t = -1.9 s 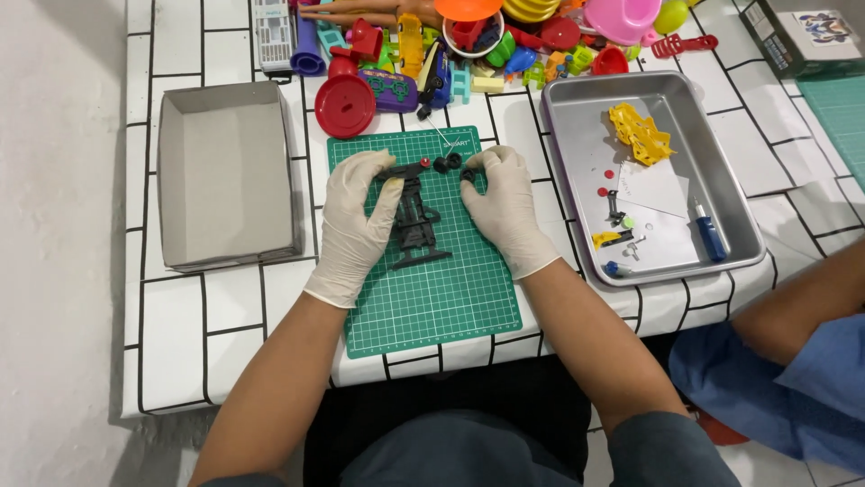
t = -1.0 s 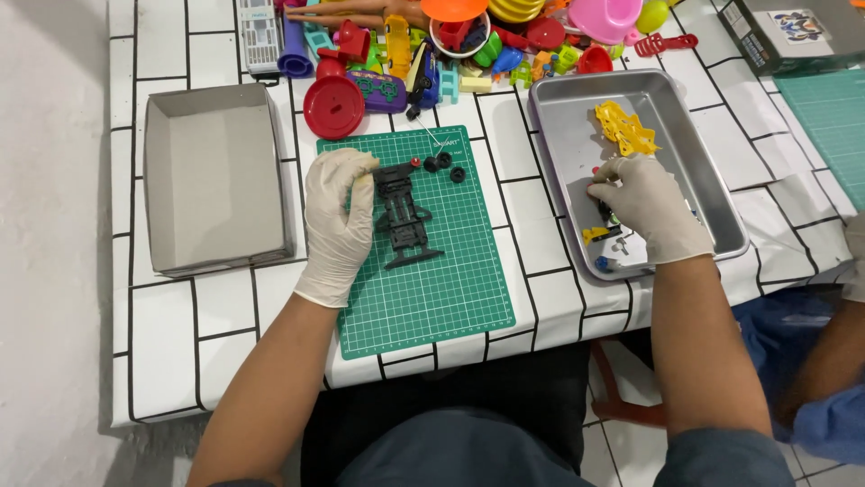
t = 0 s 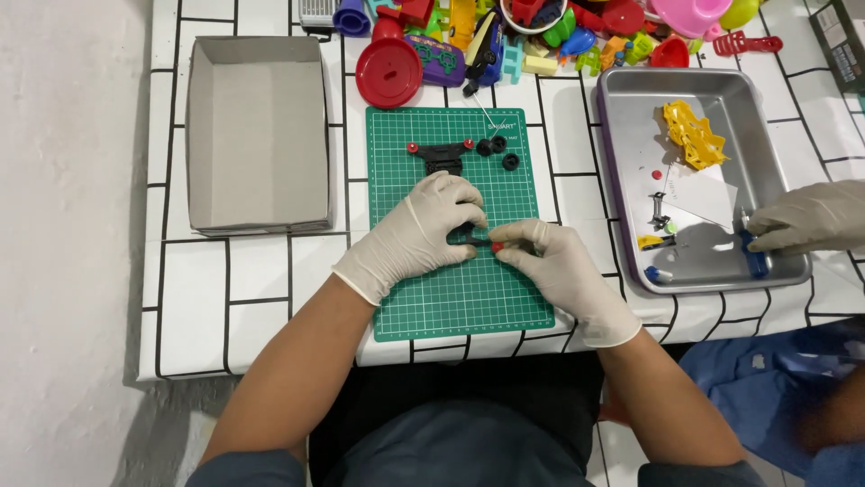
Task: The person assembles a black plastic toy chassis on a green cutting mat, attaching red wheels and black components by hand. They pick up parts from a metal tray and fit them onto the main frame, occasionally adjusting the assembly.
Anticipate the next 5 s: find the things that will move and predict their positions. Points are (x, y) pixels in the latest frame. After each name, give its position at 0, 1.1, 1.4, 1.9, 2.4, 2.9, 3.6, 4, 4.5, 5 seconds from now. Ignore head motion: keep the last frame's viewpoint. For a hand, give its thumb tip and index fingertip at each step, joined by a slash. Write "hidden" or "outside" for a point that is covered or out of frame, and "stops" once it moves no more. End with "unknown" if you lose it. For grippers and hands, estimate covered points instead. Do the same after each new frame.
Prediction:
black toy car chassis: (446, 189) (445, 189) (446, 190) (451, 192) (449, 191) (448, 167) (448, 167) (448, 167) (448, 167) (444, 189)
left hand: (478, 255)/(478, 229) (474, 253)/(471, 230) (475, 254)/(473, 229) (478, 259)/(484, 228) (487, 244)/(486, 220) (506, 220)/(516, 202) (508, 220)/(514, 216) (511, 227)/(520, 223) (515, 228)/(523, 220) (477, 265)/(476, 234)
right hand: (494, 258)/(488, 234) (494, 264)/(499, 251) (506, 276)/(513, 260) (662, 173)/(660, 167) (644, 170)/(643, 166) (547, 221)/(545, 220) (517, 225)/(524, 214) (508, 230)/(512, 224) (510, 231)/(512, 226) (500, 245)/(497, 235)

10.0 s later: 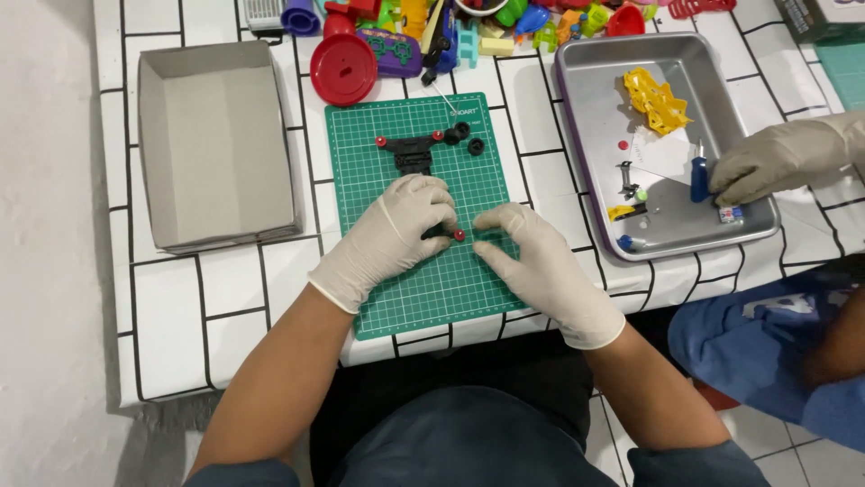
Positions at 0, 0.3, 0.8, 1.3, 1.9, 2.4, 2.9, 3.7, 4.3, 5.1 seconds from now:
yellow toy car body shell: (655, 101) (655, 101) (656, 88) (632, 74) (613, 79) (619, 95) (605, 102) stops
black rectangular plastic clip: (634, 211) (634, 211) (634, 211) (634, 211) (634, 211) (634, 211) (634, 211) (634, 211) (637, 196) (647, 198)
left hand: (452, 246)/(446, 231) (461, 251)/(458, 224) (428, 185)/(434, 180) (430, 182)/(435, 183) (421, 178)/(424, 181) (428, 179)/(432, 182) stops
right hand: (478, 247)/(472, 229) (611, 212)/(604, 201) (662, 141)/(663, 119) (683, 125)/(655, 99) (619, 101)/(644, 63) (602, 128)/(622, 90) (630, 182)/(628, 157) (638, 210)/(643, 171) (637, 210)/(646, 189) (661, 183)/(658, 170)

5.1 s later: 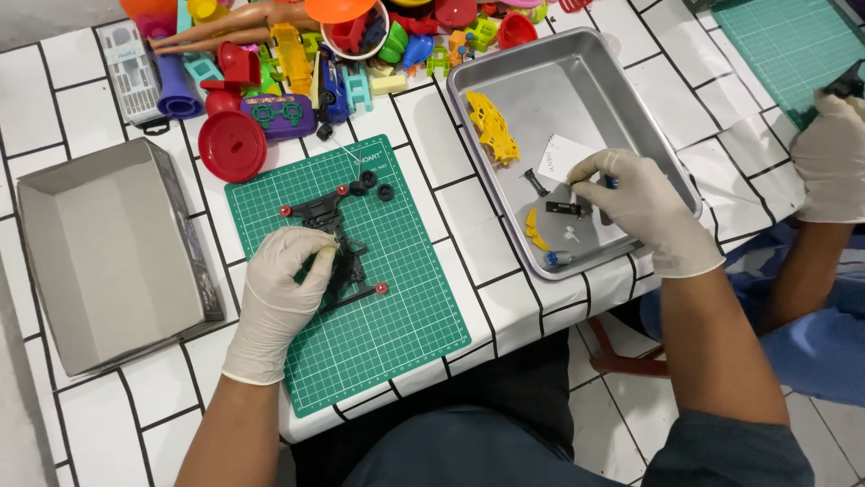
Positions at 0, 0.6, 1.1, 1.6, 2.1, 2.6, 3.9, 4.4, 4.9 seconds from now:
small red roller wheel: (489, 231) (489, 231) (489, 231) (489, 231) (489, 231) (489, 231) (489, 231) (489, 231) (448, 237)
black rectangular plastic clip: (564, 208) (555, 208) (569, 202) (542, 231) stops
left hand: (331, 246)/(335, 251) (328, 246)/(334, 253) (325, 245)/(331, 251) (326, 245)/(331, 251) (328, 245)/(332, 251) (325, 245)/(330, 252) (319, 248)/(323, 254) (319, 249)/(323, 255) (314, 250)/(315, 256)
right hand: (573, 192)/(568, 179) (560, 213)/(564, 205) (570, 193)/(567, 186) (559, 198)/(558, 188) (577, 208)/(577, 200) (577, 217)/(581, 214) (517, 177)/(515, 172) (523, 206)/(519, 196) (513, 203)/(506, 191)

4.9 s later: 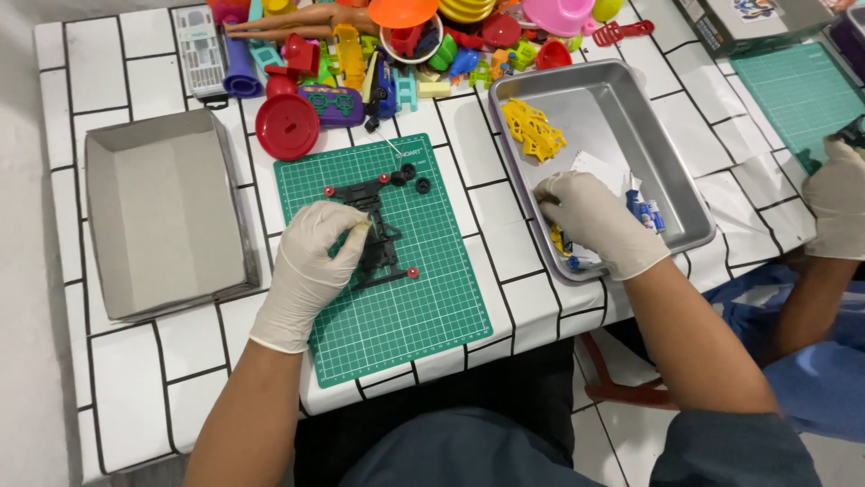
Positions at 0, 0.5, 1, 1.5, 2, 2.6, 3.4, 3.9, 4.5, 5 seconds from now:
small red roller wheel: (521, 207) (498, 211) (470, 216) (372, 212) (372, 212) (379, 217) (403, 221) (422, 225) (350, 302) (335, 300)
left hand: (364, 225)/(365, 230) (363, 225)/(365, 229) (365, 225)/(367, 227) (359, 214)/(359, 223) (334, 205)/(336, 209) (333, 205)/(337, 210) (304, 195)/(310, 199) (299, 201)/(310, 205) (278, 312)/(301, 286) (281, 301)/(311, 281)
right hand: (541, 208)/(535, 198) (544, 217)/(542, 210) (472, 229)/(465, 204) (410, 228)/(400, 212) (421, 222)/(401, 209) (391, 218)/(384, 208) (392, 226)/(391, 217) (426, 230)/(425, 207) (358, 305)/(348, 284) (346, 300)/(335, 284)

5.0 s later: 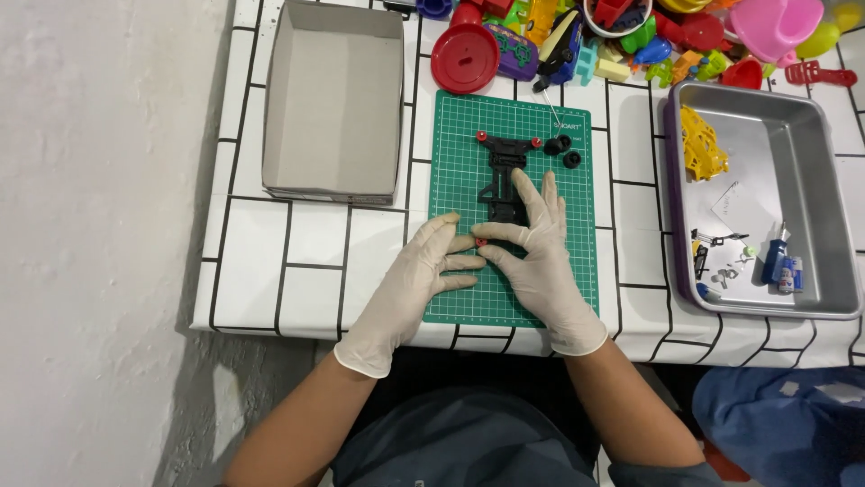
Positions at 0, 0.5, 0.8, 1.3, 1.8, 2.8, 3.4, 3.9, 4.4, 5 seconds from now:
left hand: (450, 224)/(459, 216) (454, 226)/(464, 219) (453, 226)/(465, 220) (452, 225)/(466, 220) (450, 227)/(463, 223) (451, 232)/(461, 225) (453, 242)/(453, 223) (451, 244)/(453, 227) (451, 246)/(452, 230) (566, 286)/(561, 274)
right hand: (478, 247)/(474, 228) (478, 248)/(474, 229) (477, 249)/(472, 229) (488, 259)/(494, 242) (585, 218)/(580, 199) (563, 208)/(566, 203) (573, 219)/(565, 206) (559, 225)/(559, 217) (555, 223)/(557, 216) (562, 278)/(558, 271)

